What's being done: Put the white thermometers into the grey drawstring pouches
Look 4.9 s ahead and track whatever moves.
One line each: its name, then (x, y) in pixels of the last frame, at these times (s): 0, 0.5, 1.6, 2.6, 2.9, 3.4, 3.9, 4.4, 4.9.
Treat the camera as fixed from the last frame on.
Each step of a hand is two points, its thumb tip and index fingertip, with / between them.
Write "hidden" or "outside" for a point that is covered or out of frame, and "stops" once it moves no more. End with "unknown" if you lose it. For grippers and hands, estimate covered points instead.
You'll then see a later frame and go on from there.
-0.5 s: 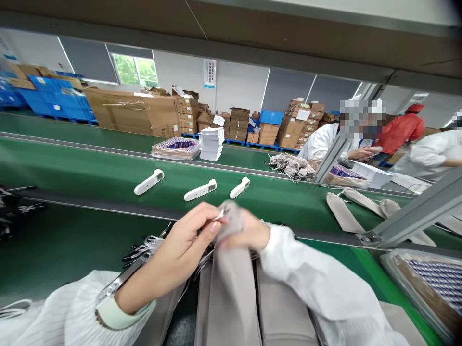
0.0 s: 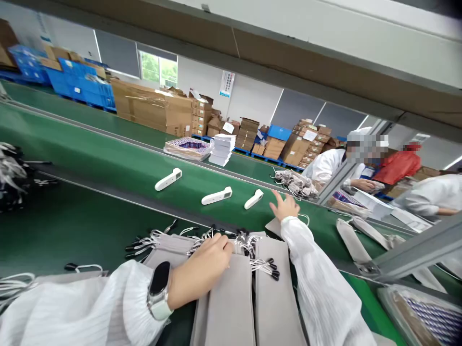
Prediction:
white thermometer: (253, 199) (263, 198) hidden hidden hidden hidden hidden hidden hidden
white thermometer: (217, 196) (217, 196) (217, 196) (269, 214) (263, 200) (252, 207) hidden hidden hidden
grey drawstring pouch: (278, 226) (385, 243) stops
grey drawstring pouch: (230, 298) (229, 291) (258, 271) (344, 241) stops
grey drawstring pouch: hidden hidden hidden (231, 297) (234, 292) (238, 290) (223, 281) (270, 268) (295, 210)
grey drawstring pouch: hidden hidden hidden hidden hidden hidden hidden (234, 298) (223, 298)
left hand: (226, 261)/(232, 263) (232, 256)/(226, 261) (228, 229)/(219, 251) (226, 261)/(230, 258) (226, 253)/(227, 263) (234, 250)/(228, 258) (226, 222)/(223, 225) (231, 218)/(219, 239) (233, 258)/(237, 258)
right hand: (269, 205)/(273, 195) (262, 196)/(267, 190) (262, 186)/(253, 197) (266, 209)/(272, 201) (265, 195)/(273, 182) (258, 199)/(258, 174) (229, 219)/(225, 239) (254, 195)/(246, 203) (282, 196)/(294, 193)

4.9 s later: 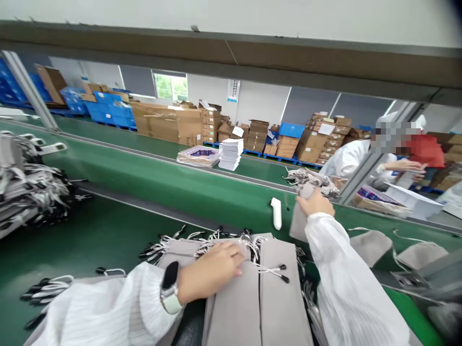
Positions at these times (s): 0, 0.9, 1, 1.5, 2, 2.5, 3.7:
white thermometer: (276, 213) (288, 212) (285, 212) (258, 207) hidden hidden hidden
grey drawstring pouch: (302, 213) (346, 234) stops
grey drawstring pouch: (235, 306) (235, 292) (239, 294) (240, 294) (234, 290) (235, 275) (251, 289)
left hand: (244, 264)/(248, 264) (230, 249)/(228, 249) (228, 246)/(230, 249) (240, 240)/(240, 245) (236, 228)/(233, 235) (240, 236)/(238, 231) (237, 234)/(239, 255)
right hand: (295, 197)/(309, 193) (287, 212)/(293, 203) unknown

